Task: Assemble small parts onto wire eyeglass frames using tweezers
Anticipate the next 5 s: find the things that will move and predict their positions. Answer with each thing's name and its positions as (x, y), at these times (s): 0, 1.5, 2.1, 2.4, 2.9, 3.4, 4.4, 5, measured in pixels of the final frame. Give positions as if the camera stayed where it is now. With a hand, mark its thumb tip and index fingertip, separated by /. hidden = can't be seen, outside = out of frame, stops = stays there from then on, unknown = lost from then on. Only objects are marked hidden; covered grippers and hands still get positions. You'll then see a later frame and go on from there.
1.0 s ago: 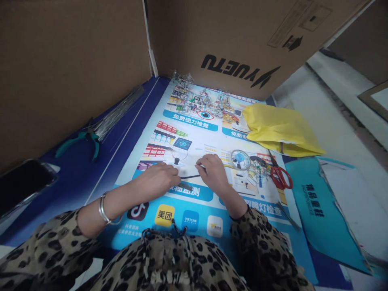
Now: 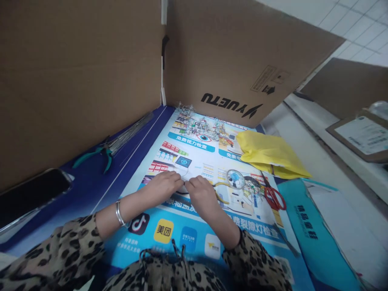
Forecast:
thin silver wire piece: (184, 182) (192, 151) stops
left hand: (177, 186)/(178, 188) (187, 155)/(187, 156) (184, 154)/(189, 154) (186, 150)/(191, 151) (192, 149)/(192, 149) stops
right hand: (189, 187)/(187, 189) (195, 154)/(193, 155) (196, 153)/(192, 152) (195, 153)/(192, 151) stops

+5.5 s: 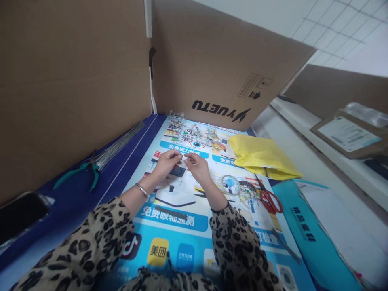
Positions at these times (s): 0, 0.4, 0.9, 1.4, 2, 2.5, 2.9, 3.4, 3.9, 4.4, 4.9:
small yellow-handled pliers: (199, 192) (199, 192) (207, 196) (201, 181) (188, 168) stops
thin silver wire piece: (184, 158) (179, 153) (179, 155) (176, 153) (173, 155) (178, 160) stops
left hand: (183, 156)/(182, 158) (179, 152)/(177, 154) (179, 154)/(176, 155) (176, 151)/(173, 153) (174, 151)/(173, 153) (177, 155)/(176, 156) stops
right hand: (187, 160)/(185, 155) (210, 182)/(207, 178) (213, 205)/(211, 193) (206, 188)/(200, 184) (189, 173)/(192, 167) (190, 173)/(192, 166) (192, 173)/(192, 167) stops

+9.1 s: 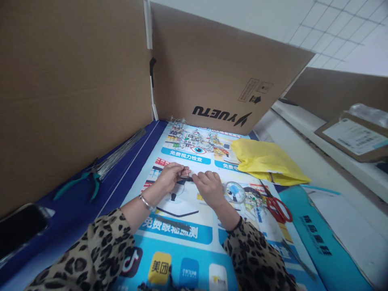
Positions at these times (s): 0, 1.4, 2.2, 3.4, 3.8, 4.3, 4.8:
small yellow-handled pliers: (190, 179) (189, 179) (190, 180) (190, 179) (191, 181) (197, 174) (196, 176)
thin silver wire piece: (183, 174) (184, 172) (183, 171) (184, 171) (185, 170) (184, 165) (185, 167)

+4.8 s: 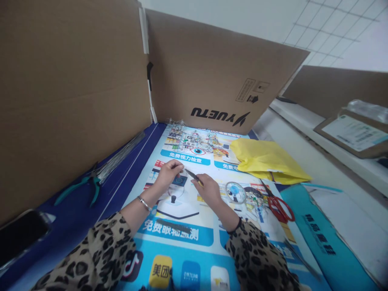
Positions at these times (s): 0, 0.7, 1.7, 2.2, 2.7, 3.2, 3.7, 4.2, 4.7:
left hand: (184, 166)/(182, 168) (184, 167)/(185, 166) (167, 166)/(171, 164) (174, 226)/(180, 225) (177, 221)/(179, 227) (177, 221)/(181, 226) (183, 214)/(181, 217) (185, 206)/(183, 211) (185, 208)/(180, 214)

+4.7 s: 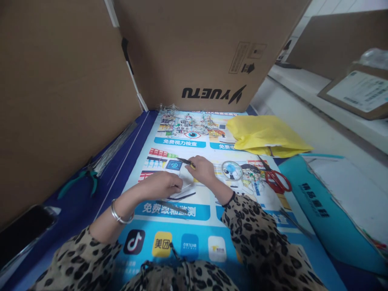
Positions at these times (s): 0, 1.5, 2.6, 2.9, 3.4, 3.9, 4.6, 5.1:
thin silver wire piece: (184, 186) (181, 152) (187, 157) stops
left hand: (178, 190)/(174, 195) (176, 152)/(181, 152) (185, 162)/(187, 161) (183, 162)/(184, 164) (182, 163)/(184, 164) (182, 164)/(183, 166) (181, 163)/(184, 162) (181, 160)/(184, 161)
right hand: (187, 166)/(189, 164) (195, 157)/(196, 150) (192, 161)/(190, 161) (191, 162)/(190, 161) (191, 163)/(190, 163) (191, 163)/(189, 163) (192, 161)/(187, 158) (192, 161)/(188, 159)

